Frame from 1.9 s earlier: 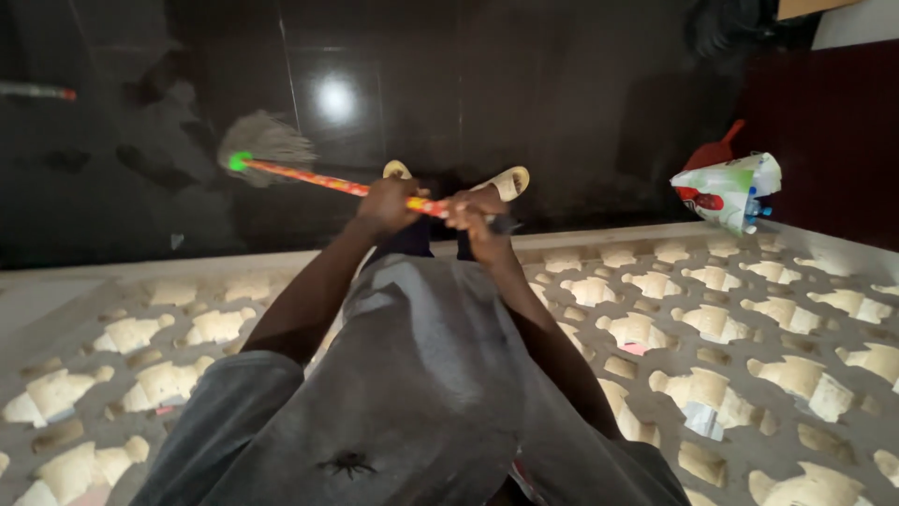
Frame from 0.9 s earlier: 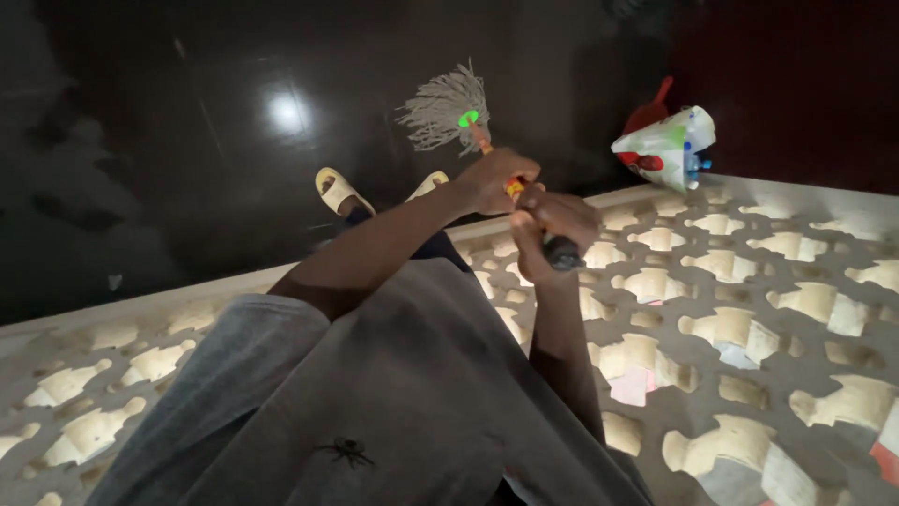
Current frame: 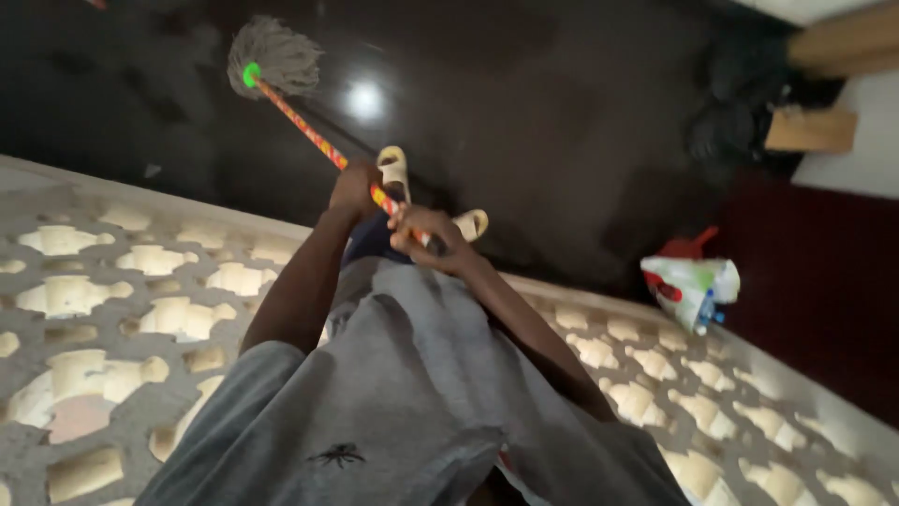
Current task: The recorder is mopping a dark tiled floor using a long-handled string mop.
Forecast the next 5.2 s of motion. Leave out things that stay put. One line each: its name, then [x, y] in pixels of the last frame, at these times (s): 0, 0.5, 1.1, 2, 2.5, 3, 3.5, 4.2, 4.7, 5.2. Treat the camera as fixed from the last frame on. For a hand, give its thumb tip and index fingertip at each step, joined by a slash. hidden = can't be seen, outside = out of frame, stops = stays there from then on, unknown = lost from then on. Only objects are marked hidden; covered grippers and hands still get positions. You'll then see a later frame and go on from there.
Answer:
string mop with red patterned handle: [312, 135] [417, 76] [488, 45] outside outside outside outside outside outside outside
left hand: [379, 194]/[378, 188] [494, 148]/[469, 151] [511, 110]/[514, 108] outside/[363, 4] [555, 22]/[537, 15] outside outside outside outside outside
right hand: [396, 237]/[401, 237] [486, 172]/[503, 167] [491, 116]/[501, 111] [290, 25]/[317, 43] [463, 7]/[480, 12] outside [400, 34]/[387, 13] outside outside outside

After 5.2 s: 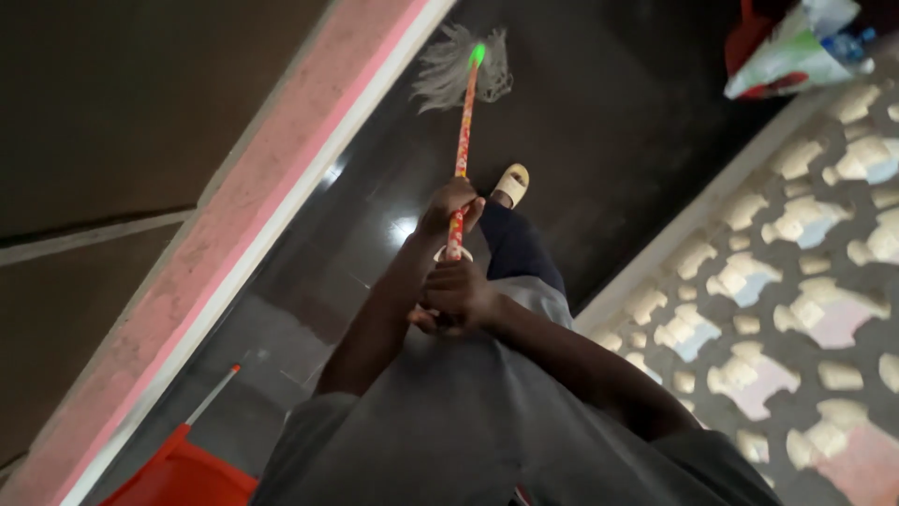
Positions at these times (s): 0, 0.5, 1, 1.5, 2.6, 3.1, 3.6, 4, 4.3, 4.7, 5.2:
string mop with red patterned handle: [465, 141] [546, 31] outside outside [622, 305] [655, 321] [727, 224] [662, 283] [563, 406] [477, 455] [577, 351]
left hand: [491, 201]/[477, 196] [534, 124]/[532, 90] [618, 91]/[604, 80] [679, 44]/[672, 28] [567, 280]/[588, 279] [610, 298]/[616, 296] [639, 218]/[646, 204] [569, 276]/[572, 260] [489, 368]/[495, 358] [416, 403]/[426, 398] [481, 333]/[494, 311]
right hand: [415, 313]/[434, 305] [501, 162]/[501, 151] [576, 104]/[593, 106] outside [596, 186]/[587, 198] [665, 228]/[644, 245] [683, 167]/[658, 206] [612, 286]/[586, 309] [527, 396]/[498, 415] [468, 441]/[444, 442] [520, 453]/[493, 415]

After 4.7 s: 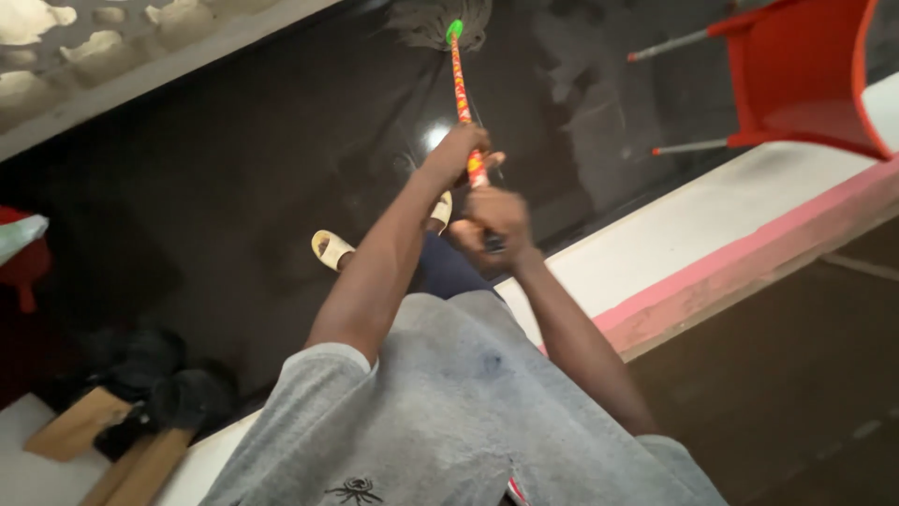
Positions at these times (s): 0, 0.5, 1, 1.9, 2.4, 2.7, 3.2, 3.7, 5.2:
string mop with red patterned handle: [462, 101] [294, 208] [199, 282] [523, 165] [304, 295] [218, 346] [335, 321] [492, 259] [266, 255]
left hand: [497, 158]/[486, 155] [395, 219]/[373, 230] [295, 271]/[276, 284] [549, 198]/[526, 207] [379, 275]/[368, 292] [298, 311]/[292, 321] [411, 298]/[397, 318] [526, 279]/[506, 282] [370, 227]/[362, 250]
right hand: [453, 219]/[478, 224] [400, 254]/[412, 263] [286, 342]/[318, 333] [528, 295]/[557, 285] [394, 363]/[406, 351] [310, 364]/[328, 364] [380, 461]/[427, 451] [472, 383]/[503, 384] [345, 383]/[387, 364]

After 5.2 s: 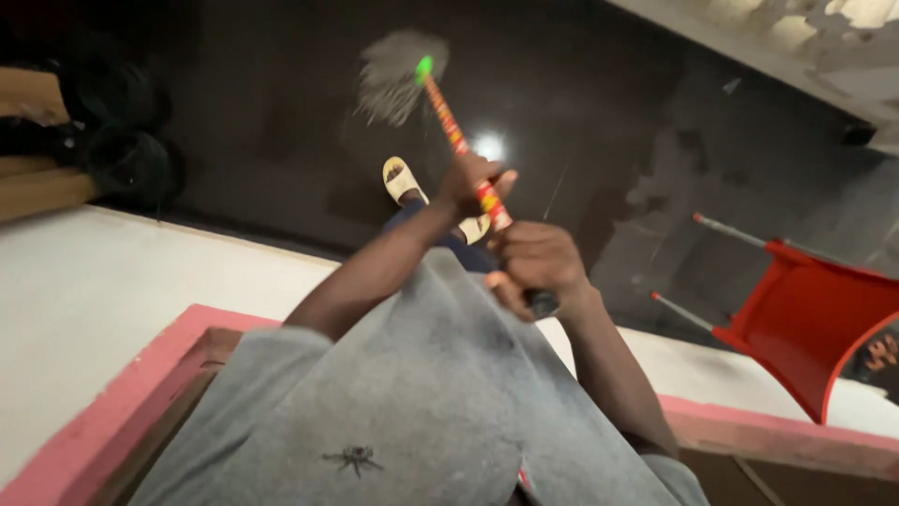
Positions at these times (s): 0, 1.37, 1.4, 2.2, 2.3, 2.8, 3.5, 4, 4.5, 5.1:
string mop with red patterned handle: [449, 125] [326, 93] [330, 101] [290, 233] [318, 260] [485, 299] [282, 280] [396, 288] [578, 294] [491, 260]
left hand: [507, 176]/[483, 188] [403, 34]/[412, 74] [403, 36]/[413, 76] [331, 166]/[347, 182] [336, 173]/[365, 188] [470, 228]/[463, 222] [260, 180]/[266, 189] [344, 201]/[338, 213] [530, 220]/[543, 218] [434, 191]/[452, 178]
right hand: [483, 279]/[523, 291] [404, 33]/[443, 11] [401, 34]/[439, 10] [378, 227]/[386, 211] [347, 244]/[365, 222] [433, 241]/[434, 241] [227, 243]/[230, 228] [304, 252]/[301, 219] [582, 231]/[567, 227] [577, 270]/[569, 242]

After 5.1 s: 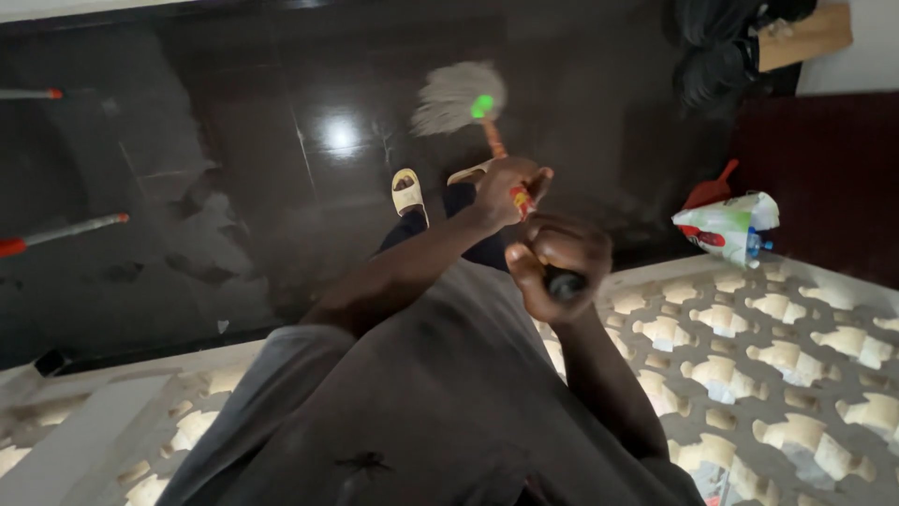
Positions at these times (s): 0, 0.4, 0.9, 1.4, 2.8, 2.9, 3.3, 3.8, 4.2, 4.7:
string mop with red patterned handle: [497, 148] [476, 163] [309, 222] [534, 234] [371, 351] [398, 355] [578, 330] [626, 314] [481, 332] [511, 343]
left hand: [542, 171]/[527, 189] [563, 203]/[543, 207] [397, 224]/[386, 225] [586, 218]/[563, 236] [440, 335]/[428, 328] [454, 325]/[440, 334] [625, 319]/[605, 329] [671, 315]/[662, 307] [526, 310]/[514, 302] [548, 306]/[534, 307]
right hand: [508, 242]/[540, 268] [587, 273]/[597, 287] [432, 262]/[436, 264] [645, 337]/[680, 344] [479, 402]/[490, 405] [504, 424]/[516, 422] [679, 488]/[686, 465] [834, 465]/[793, 427] [630, 377]/[599, 356] [634, 407]/[633, 397]

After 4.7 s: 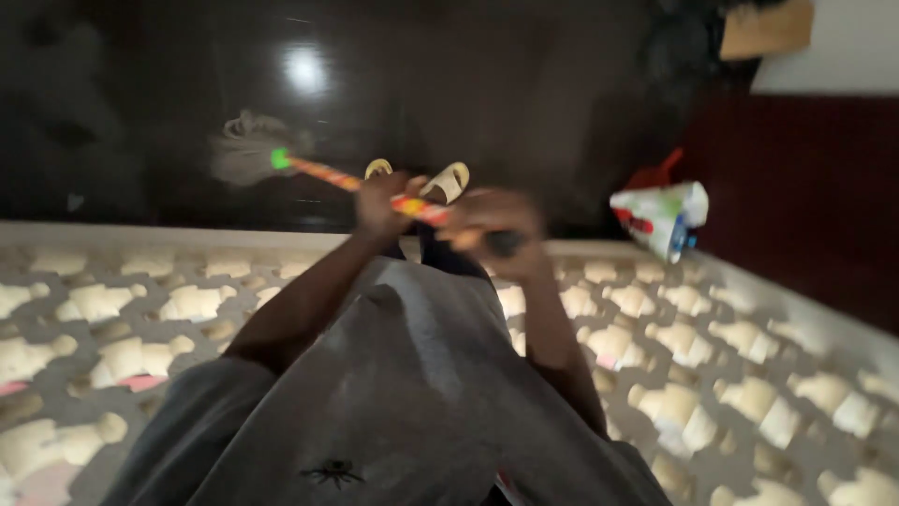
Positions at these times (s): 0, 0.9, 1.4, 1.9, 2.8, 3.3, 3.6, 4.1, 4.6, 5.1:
string mop with red patterned handle: [340, 180] [453, 143] [261, 101] [395, 138] [522, 60] outside outside outside outside outside
left hand: [422, 184]/[407, 185] [507, 209]/[496, 197] [357, 146]/[344, 134] [470, 155]/[443, 164] [571, 148]/[538, 143] outside outside outside outside outside
right hand: [451, 244]/[458, 239] [539, 309]/[541, 297] [356, 210]/[367, 205] [462, 266]/[486, 272] [617, 198]/[613, 213] outside outside outside outside outside

